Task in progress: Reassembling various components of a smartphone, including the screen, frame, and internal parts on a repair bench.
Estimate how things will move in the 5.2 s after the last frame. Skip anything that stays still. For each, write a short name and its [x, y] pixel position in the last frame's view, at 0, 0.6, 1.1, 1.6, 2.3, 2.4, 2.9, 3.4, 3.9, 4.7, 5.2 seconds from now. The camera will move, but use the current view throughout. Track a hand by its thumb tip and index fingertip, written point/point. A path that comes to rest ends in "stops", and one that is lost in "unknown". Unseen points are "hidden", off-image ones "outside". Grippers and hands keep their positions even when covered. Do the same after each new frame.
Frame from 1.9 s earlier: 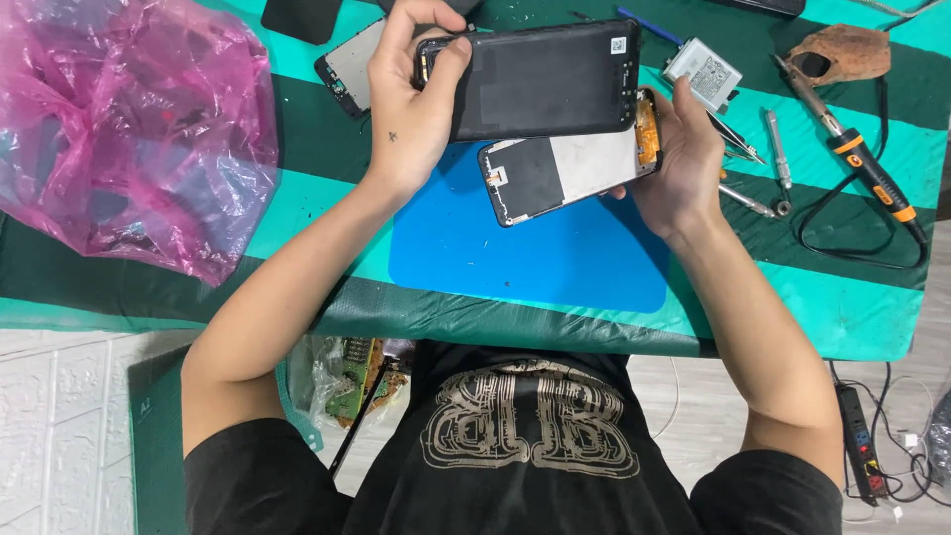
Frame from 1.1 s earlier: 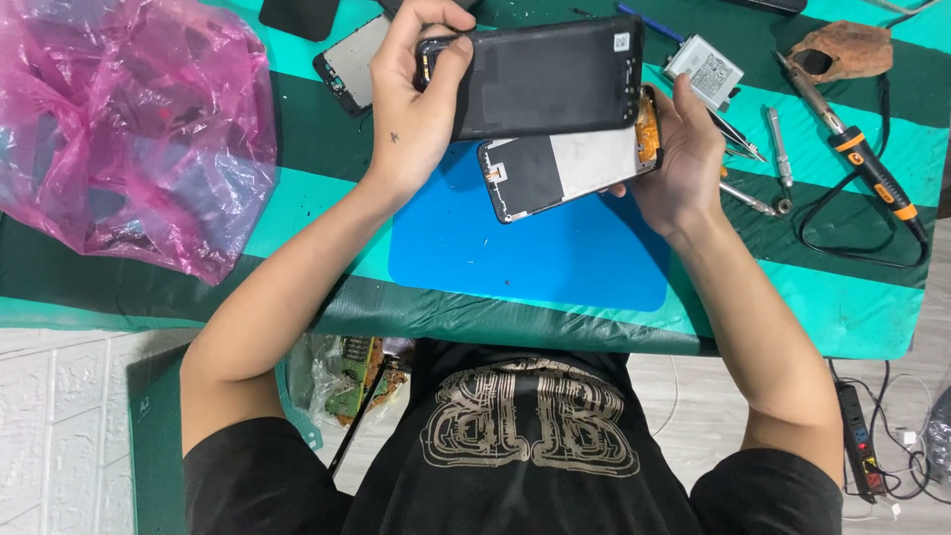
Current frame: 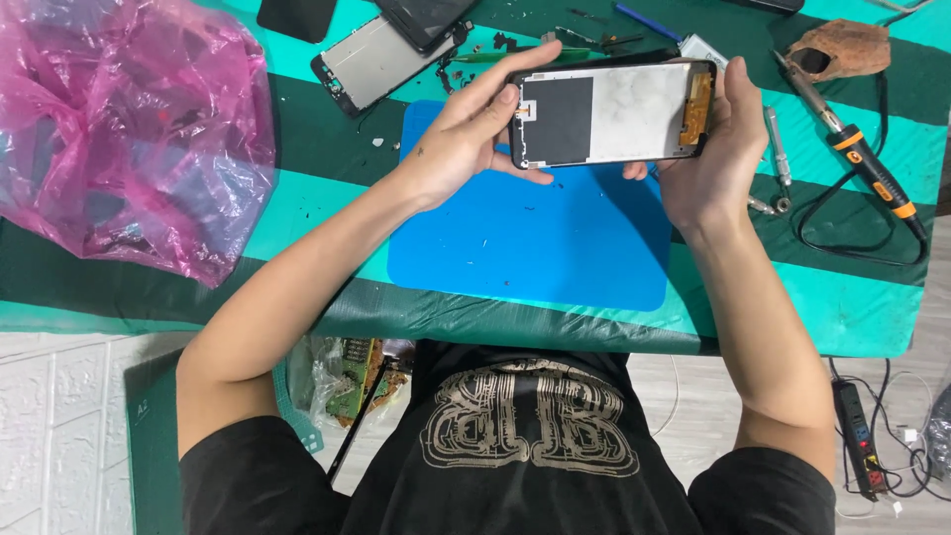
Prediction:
black phone frame: [602, 107] [609, 94] [593, 93] [589, 75] [589, 76] [587, 79] [592, 96] [601, 138] [581, 144] [573, 149] [577, 127]
LCD panel with orange flex cable: [612, 114] [609, 92] [593, 93] [588, 84] [585, 91] [583, 93] [588, 105] [597, 139] [581, 145] stops
left hand: [516, 99]/[551, 49] [504, 80]/[536, 64] [498, 76]/[533, 44] [480, 59]/[527, 25] [461, 78]/[520, 45] [460, 81]/[521, 48] [465, 98]/[525, 75] [511, 139]/[560, 108] [525, 142]/[566, 127] [542, 149]/[578, 126] [543, 127]/[547, 93]
right hand: [735, 70]/[665, 68] [720, 75]/[699, 31] [720, 62]/[693, 31] [706, 71]/[693, 45] [715, 92]/[698, 58] [712, 96]/[690, 67] [720, 104]/[690, 87] [616, 152]/[613, 126] [609, 151]/[607, 140] [606, 148]/[593, 141] [612, 143]/[626, 102]

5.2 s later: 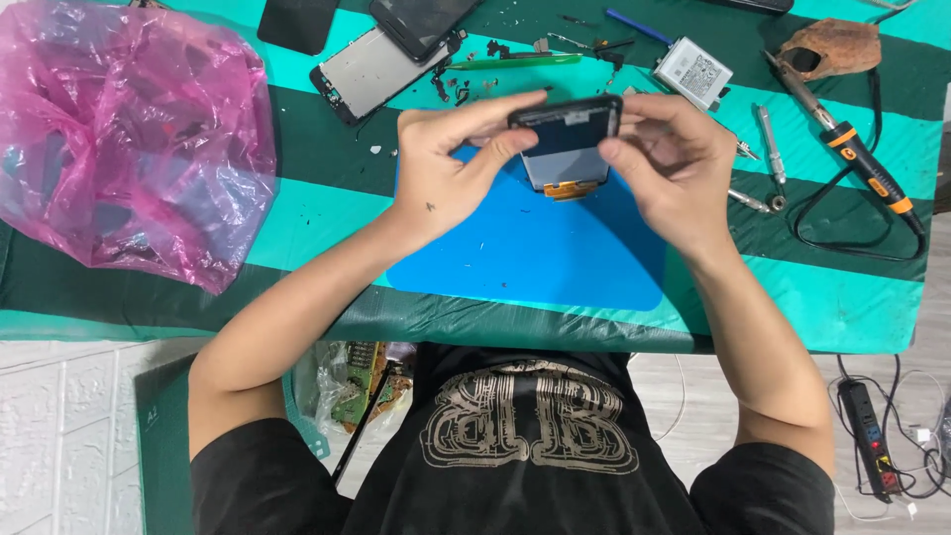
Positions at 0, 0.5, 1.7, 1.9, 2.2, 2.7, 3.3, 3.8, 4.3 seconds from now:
black phone frame: [566, 131] [586, 191] [594, 181] [596, 196] [598, 199] [597, 192] [598, 183] [576, 146] [560, 165]
LCD panel with orange flex cable: [566, 152] [586, 192] [594, 182] [596, 198] [598, 201] [597, 193] [598, 184] [571, 153] [560, 166]
left hand: [532, 132]/[535, 99] [551, 186]/[570, 174] [558, 171]/[568, 160] [564, 179]/[569, 171] [564, 181]/[569, 175] [579, 183]/[578, 171] [582, 181]/[586, 153] [528, 138]/[550, 119] [534, 165]/[558, 156]
right hand: [602, 146]/[614, 106] [579, 206]/[584, 174] [583, 195]/[589, 167] [584, 197]/[589, 185] [580, 204]/[588, 193] [583, 199]/[582, 182] [595, 179]/[595, 176] [604, 150]/[608, 136] [552, 171]/[558, 162]

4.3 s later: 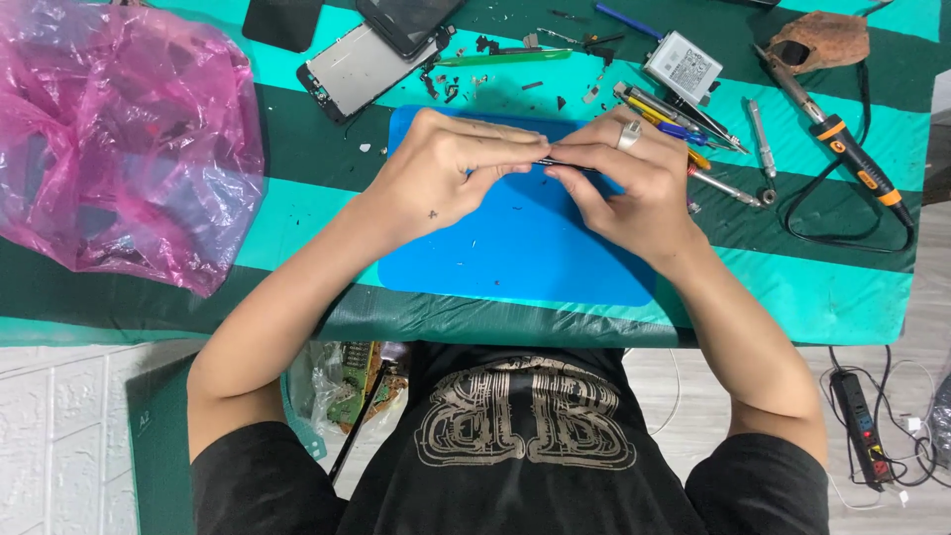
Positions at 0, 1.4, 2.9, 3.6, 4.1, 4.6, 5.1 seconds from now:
black phone frame: [550, 160] [587, 173] [521, 168] [525, 170] [526, 170] [568, 129] [616, 97]
LCD panel with orange flex cable: [550, 162] [587, 179] [521, 168] [525, 170] [526, 170] [567, 128] [614, 95]
black front glass panel: [282, 21] [282, 21] [282, 21] outside outside [483, 35] [523, 54]
left hand: [524, 161]/[548, 152] [545, 178]/[562, 158] [376, 105]/outside [317, 13]/outside outside [431, 50]/outside [498, 122]/[507, 38]
right hand: [542, 167]/[548, 158] [631, 169]/[612, 154] [542, 217]/[534, 106] [542, 216]/[531, 126] [542, 220]/[532, 125] [578, 163]/[628, 37] [658, 100]/[676, 20]

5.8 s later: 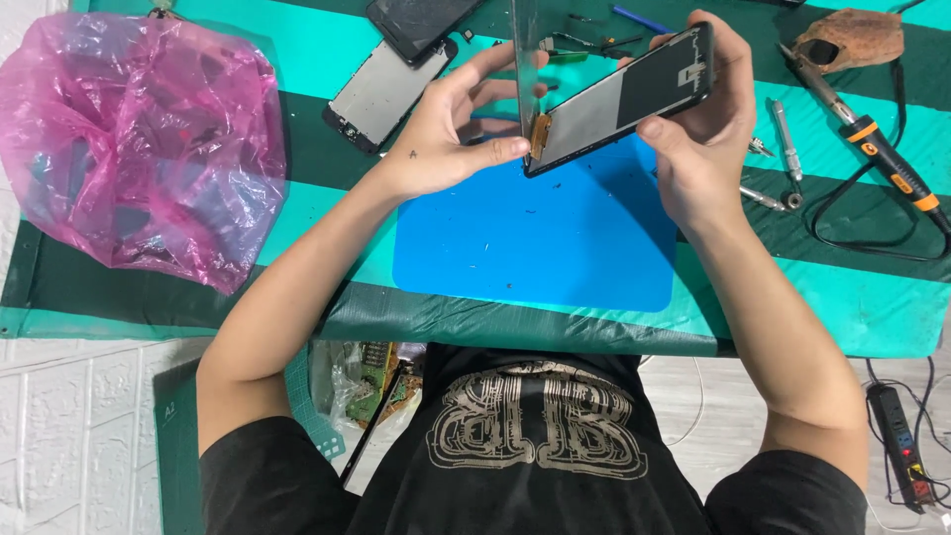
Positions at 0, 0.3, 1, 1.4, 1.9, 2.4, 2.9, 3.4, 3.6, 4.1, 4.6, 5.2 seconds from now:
black phone frame: [620, 103] [610, 112] [608, 111] [606, 112] [591, 99] [615, 95] [614, 98] [611, 108] [603, 113] [633, 83] [604, 93] [590, 125]
black front glass panel: [528, 67] [560, 78] [607, 108] [604, 109] [590, 99] [611, 105] [608, 112] [602, 121] [595, 123] [632, 83] [602, 93] [589, 125]
left hand: [528, 146]/[528, 51] [541, 167]/[542, 59] [552, 187]/[556, 73] [552, 196]/[558, 80] [532, 138]/[541, 78] [546, 145]/[512, 44] [518, 110]/[510, 96] [512, 111]/[514, 90] [509, 99]/[510, 91] [528, 117]/[528, 100] [513, 103]/[509, 99] [555, 170]/[557, 108]
right hand: [646, 126]/[695, 24] [626, 142]/[678, 33] [641, 160]/[674, 33] [649, 159]/[672, 32] [662, 124]/[679, 19] [690, 83]/[679, 68] [699, 99]/[684, 74] [688, 102]/[680, 84] [676, 98]/[668, 84] [712, 65]/[699, 60] [654, 90]/[663, 63] [612, 120]/[630, 87]

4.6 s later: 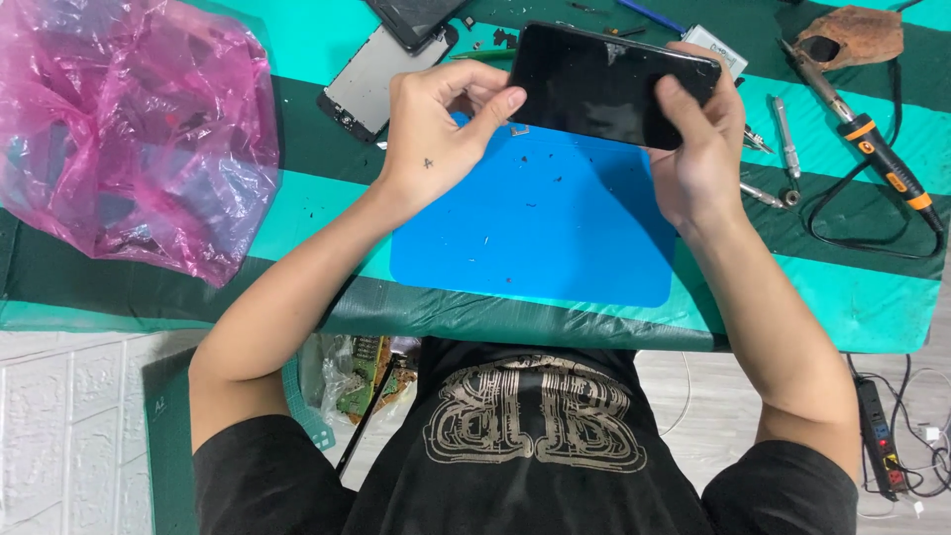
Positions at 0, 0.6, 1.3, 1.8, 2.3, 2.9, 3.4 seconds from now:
black phone frame: [612, 86] [599, 119] [600, 103] [567, 149] [572, 160] [561, 169] [564, 161]
black front glass panel: [612, 86] [599, 119] [600, 100] [567, 149] [572, 160] [561, 169] [564, 161]
left hand: [521, 95]/[515, 90] [559, 165]/[565, 101] [558, 165]/[566, 116] [541, 183]/[544, 146] [546, 168]/[526, 151] [547, 158]/[513, 180] [549, 152]/[519, 165]
right hand: [662, 84]/[672, 57] [620, 115]/[639, 81] [640, 142]/[643, 69] [611, 173]/[604, 151] [574, 178]/[578, 152] [562, 179]/[566, 177] [573, 164]/[571, 144]

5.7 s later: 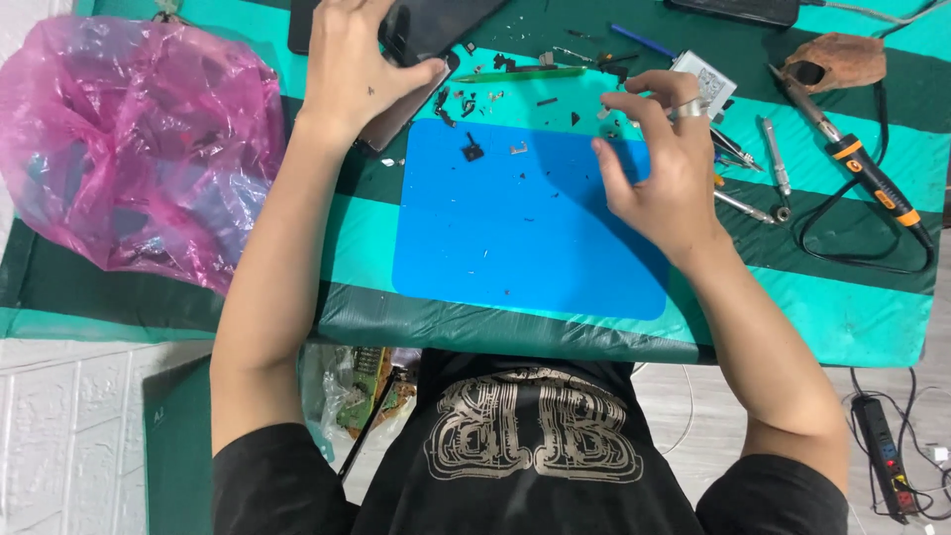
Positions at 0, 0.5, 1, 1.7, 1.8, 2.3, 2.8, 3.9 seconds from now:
black smartphone: [438, 19] outside [628, 99] [625, 133] [622, 135] [622, 132] [614, 126] [605, 120]
left hand: [443, 55]/outside [415, 8]/outside [541, 135]/[560, 117] [564, 218]/[576, 103] [565, 220]/[578, 106] [560, 221]/[577, 118] [563, 213]/[571, 116] [576, 210]/[550, 104]
right hand: [598, 130]/[609, 96] [602, 127]/[624, 93] [605, 156]/[611, 81] [575, 195]/[604, 81] [572, 199]/[605, 83] [571, 199]/[610, 88] [580, 185]/[603, 95] [594, 195]/[599, 128]

